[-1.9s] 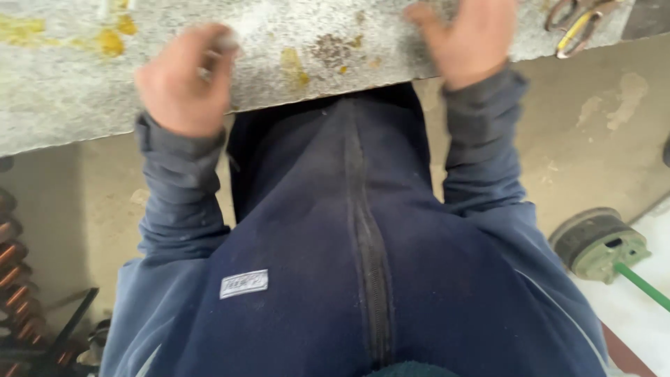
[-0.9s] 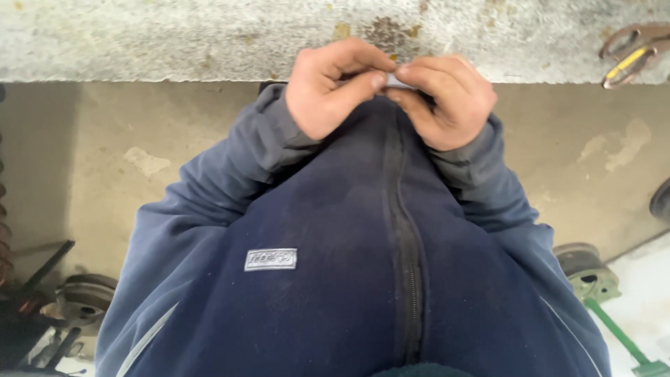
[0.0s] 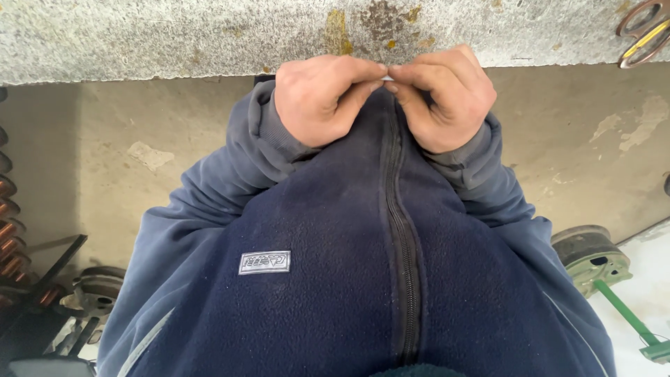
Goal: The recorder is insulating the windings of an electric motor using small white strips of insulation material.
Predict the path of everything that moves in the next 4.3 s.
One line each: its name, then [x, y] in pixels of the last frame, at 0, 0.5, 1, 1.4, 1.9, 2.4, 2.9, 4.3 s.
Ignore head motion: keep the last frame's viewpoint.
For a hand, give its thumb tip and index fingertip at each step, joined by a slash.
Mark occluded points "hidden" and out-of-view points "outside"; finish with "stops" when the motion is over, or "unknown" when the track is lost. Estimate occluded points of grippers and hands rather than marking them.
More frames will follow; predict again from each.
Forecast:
white insulation strip: [388, 78] [398, 110] [400, 109] [411, 74] [402, 85] stops
left hand: [376, 80]/[377, 71] [363, 114]/[382, 99] [370, 107]/[369, 103] [384, 85]/[378, 69] [388, 91]/[397, 63] [388, 93]/[392, 74] [385, 89]/[391, 73] [379, 90]/[382, 75]
right hand: [390, 78]/[401, 69] [398, 102]/[419, 107] [398, 113]/[435, 106] [407, 86]/[414, 69] [400, 92]/[405, 80] [404, 91]/[414, 76] [410, 85]/[415, 76] [397, 94]/[410, 75]

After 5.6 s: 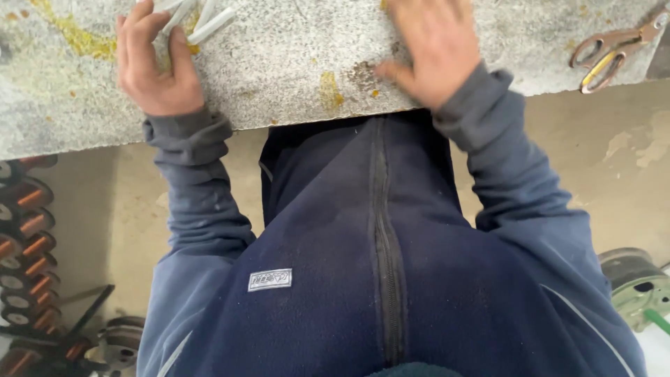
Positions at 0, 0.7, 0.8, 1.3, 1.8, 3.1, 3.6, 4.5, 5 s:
white insulation strip: hidden [355, 93] [354, 88] [350, 93] [356, 97] [370, 131] [375, 104] [356, 106] [357, 103]
left hand: [174, 30]/[166, 16] [347, 110]/[353, 78] [345, 101]/[351, 79] [339, 96]/[340, 82] [350, 104]/[345, 91] [351, 123]/[343, 120] [374, 121]/[365, 113] [350, 111]/[348, 98] [345, 111]/[347, 96]

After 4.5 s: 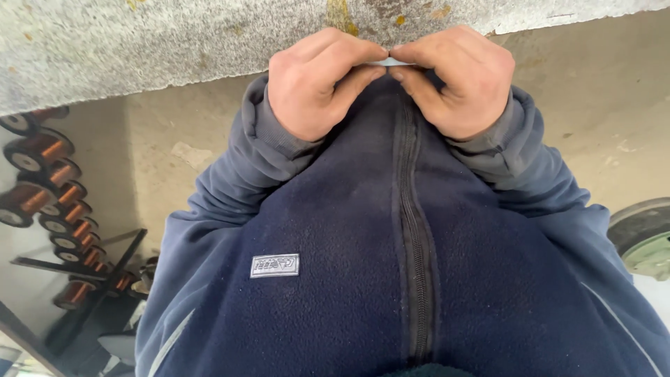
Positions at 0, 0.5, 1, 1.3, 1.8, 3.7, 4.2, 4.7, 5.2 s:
white insulation strip: [388, 63] [390, 59] [386, 61] [374, 74] [375, 80] hidden hidden hidden hidden
white insulation strip: hidden hidden hidden hidden hidden outside [397, 21] [402, 42] [388, 31]
white insulation strip: hidden hidden hidden hidden hidden outside [421, 11] [429, 22] outside
left hand: [380, 71]/[379, 52] [373, 70]/[378, 50] [358, 71]/[368, 55] [354, 79]/[353, 65] [349, 85]/[341, 77] outside [383, 78]/outside [391, 68]/outside [377, 75]/[380, 4]
right hand: [401, 69]/[404, 57] [401, 61]/[403, 51] [402, 59]/[403, 55] [386, 75]/[397, 69] [385, 82]/[409, 77] [422, 52]/outside [397, 63]/[400, 36] [406, 58]/[401, 60] outside

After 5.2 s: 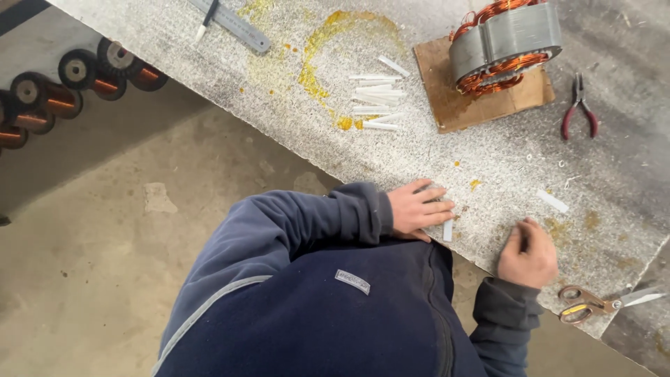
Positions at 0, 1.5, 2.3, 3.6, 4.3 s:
white insulation strip: [448, 227] [447, 226] [471, 245] [476, 248] [456, 235]
left hand: [425, 242]/[454, 214] [440, 227]/[450, 218] [465, 241]/[470, 236] [465, 239]/[468, 236] [457, 242]/[473, 224]
right hand: [522, 228]/[524, 226] [452, 234]/[462, 225] [468, 244]/[479, 247] [473, 246]/[491, 258] [464, 246]/[461, 240]

